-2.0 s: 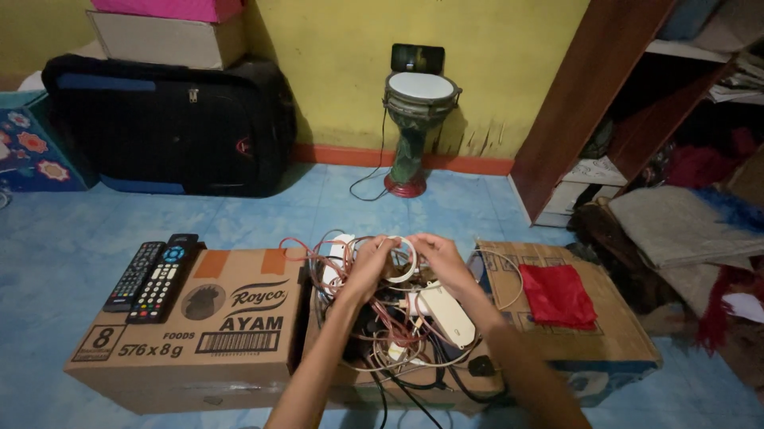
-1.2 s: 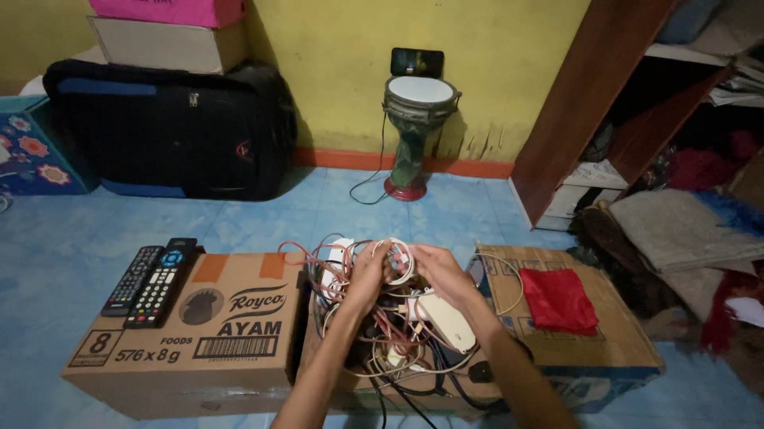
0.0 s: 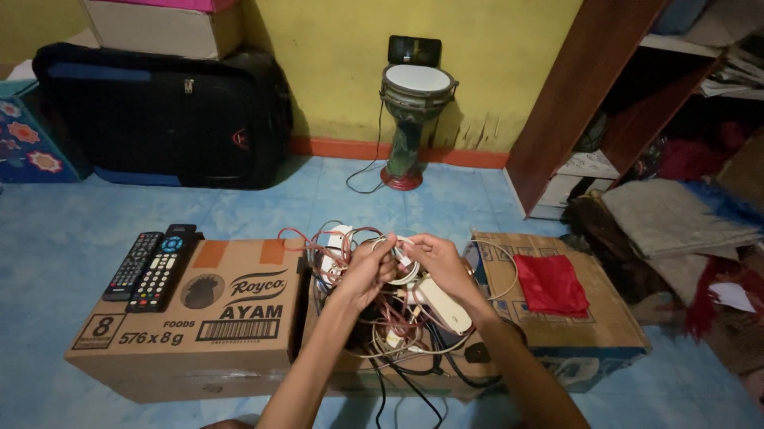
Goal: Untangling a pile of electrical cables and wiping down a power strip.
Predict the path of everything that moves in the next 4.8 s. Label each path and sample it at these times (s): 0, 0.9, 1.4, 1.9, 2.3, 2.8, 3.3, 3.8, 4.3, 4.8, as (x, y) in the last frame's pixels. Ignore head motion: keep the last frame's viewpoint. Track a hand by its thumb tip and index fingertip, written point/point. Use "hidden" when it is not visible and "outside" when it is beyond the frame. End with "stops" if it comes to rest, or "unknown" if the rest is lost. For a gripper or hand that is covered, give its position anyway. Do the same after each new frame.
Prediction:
coiled white USB cable: (398, 260) (394, 259) (391, 262) (395, 265) (397, 282) (391, 256) (380, 252) (383, 258) (387, 254) (393, 257)
left hand: (392, 235)/(394, 250) (383, 238)/(389, 246) (387, 246)/(395, 247) (385, 246)/(385, 245) (397, 255)/(399, 256) (375, 230)/(384, 232) (352, 225)/(354, 242) (358, 230)/(371, 239) (356, 228)/(367, 237) (366, 236)/(381, 244)
right hand: (407, 248)/(398, 244) (408, 256)/(407, 237) (410, 253)/(407, 247) (414, 245)/(410, 242) (413, 253)/(409, 252) (429, 238)/(426, 228) (398, 277)/(388, 273) (394, 287)/(392, 286) (406, 276)/(404, 267) (412, 271)/(405, 260)

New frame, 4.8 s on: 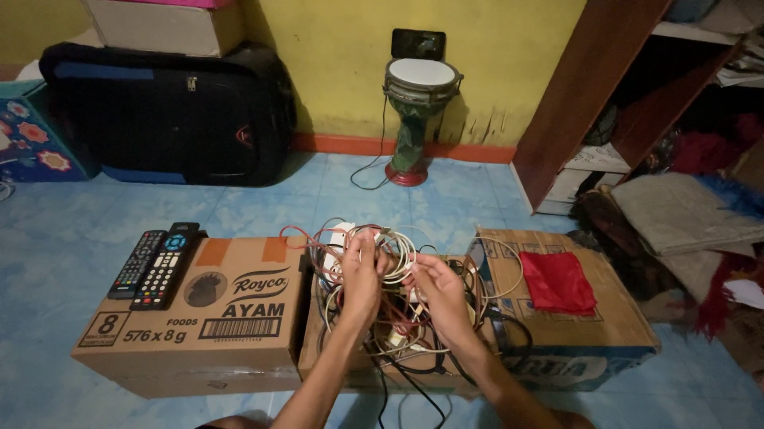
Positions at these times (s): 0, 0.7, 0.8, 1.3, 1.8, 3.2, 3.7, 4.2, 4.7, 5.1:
left hand: (367, 234)/(382, 241) (373, 229)/(388, 237) (367, 225)/(382, 230) (359, 221)/(375, 223) (363, 232)/(373, 224) (360, 227)/(372, 229) (372, 234)/(381, 231) (370, 235)/(373, 231) (357, 235)/(360, 228) (357, 236)/(360, 229)
right hand: (413, 269)/(407, 258) (414, 255)/(411, 243) (413, 253)/(407, 242) (390, 274)/(392, 254) (386, 284)/(388, 268) (400, 263)/(394, 255) (420, 248)/(403, 248) (401, 251)/(399, 241) (398, 250)/(391, 251) (403, 249)/(392, 245)

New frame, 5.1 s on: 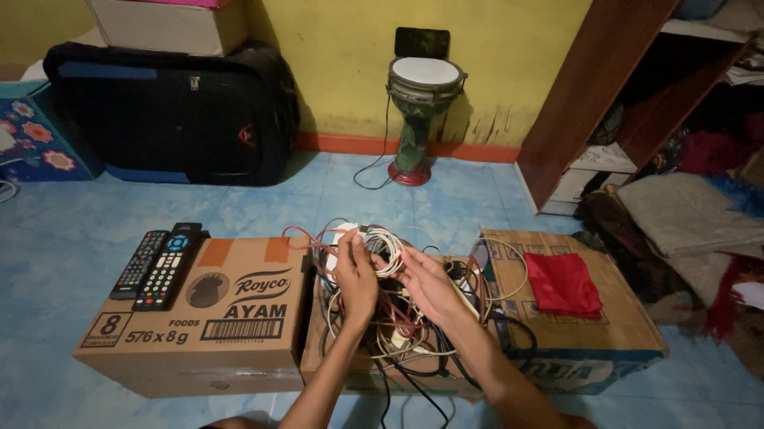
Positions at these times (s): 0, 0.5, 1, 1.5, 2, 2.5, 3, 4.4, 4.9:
coiled white USB cable: (382, 254) (383, 257) (382, 260) (381, 256) (390, 263) (352, 262) (309, 215) (206, 264) (206, 264)
left hand: (358, 238)/(361, 232) (364, 242)/(367, 234) (357, 245)/(364, 240) (356, 235)/(367, 230) (372, 238)/(383, 239) (333, 232)/(352, 221) (331, 251)/(329, 250) (373, 253)/(375, 256) (270, 243)/(270, 245)
right hand: (405, 252)/(394, 247) (398, 258)/(401, 248) (404, 262)/(400, 251) (407, 256)/(401, 248) (394, 259)/(388, 256) (384, 250)/(372, 256) (346, 205)/(338, 210) (393, 198)/(395, 194) (476, 241)/(476, 236)

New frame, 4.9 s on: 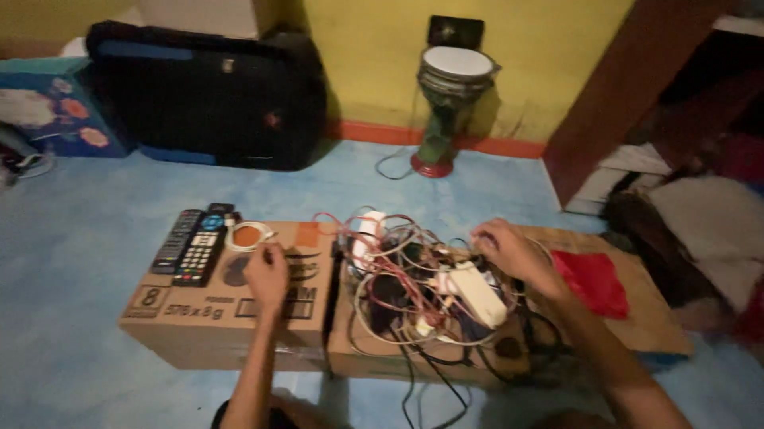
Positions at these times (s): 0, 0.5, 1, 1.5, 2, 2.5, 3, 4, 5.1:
cream power strip: (477, 294) (432, 286) (469, 236) (555, 204) (475, 218) (399, 236) (296, 198) (366, 249) (366, 254)
red cloth: (592, 282) (592, 282) (592, 282) (592, 282) (592, 282) (592, 282) (592, 282) (555, 281) (369, 253)
left hand: (272, 243)/(272, 246) (229, 252)/(223, 253) (416, 279)/(401, 240) (425, 266)/(427, 265) (403, 248)/(384, 219) (384, 229)/(404, 230) (275, 188)/(291, 172) (356, 243)/(372, 239) (352, 247)/(371, 241)
right hand: (477, 240)/(476, 235) (428, 305)/(429, 273) (468, 239)/(466, 221) (571, 191)/(546, 187) (470, 213)/(466, 205) (405, 254)/(407, 230) (424, 269)/(418, 262) (531, 280)/(571, 268) (391, 263)/(386, 238)

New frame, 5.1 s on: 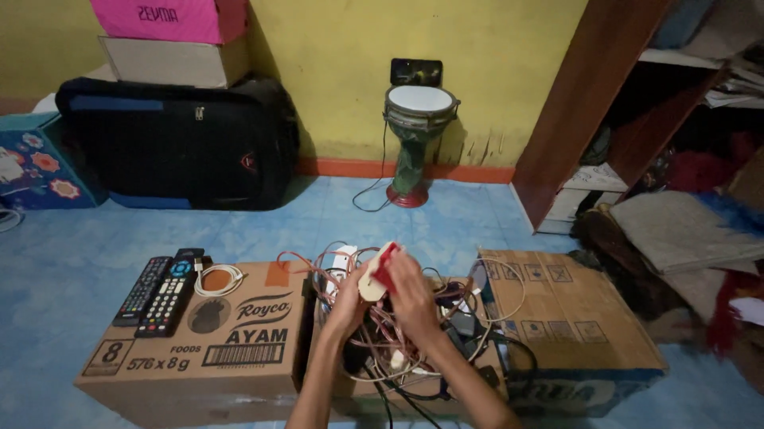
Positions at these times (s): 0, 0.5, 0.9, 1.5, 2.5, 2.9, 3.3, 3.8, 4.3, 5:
cream power strip: (377, 273) (405, 265) (398, 268) (391, 271) (397, 270) (408, 258) (396, 264) (397, 268) (400, 261) (393, 268)
red cloth: (387, 269) (420, 267) (420, 252) (404, 260) (416, 253) (410, 257) (419, 253) (413, 257) (404, 263) (414, 258)
left hand: (364, 266)/(382, 260) (392, 256)/(408, 251) (393, 250)/(410, 253) (388, 255)/(402, 261) (397, 257)/(403, 257) (396, 258)/(405, 255) (389, 252)/(404, 256) (392, 253)/(404, 255) (388, 251)/(400, 261) (386, 252)/(399, 262)
right hand: (401, 282)/(396, 257) (413, 279)/(424, 255) (423, 268)/(435, 243) (414, 272)/(415, 247) (413, 269)/(413, 246) (413, 269)/(412, 245) (409, 268)/(409, 248) (410, 275)/(404, 250) (401, 286)/(399, 257) (411, 269)/(412, 245)

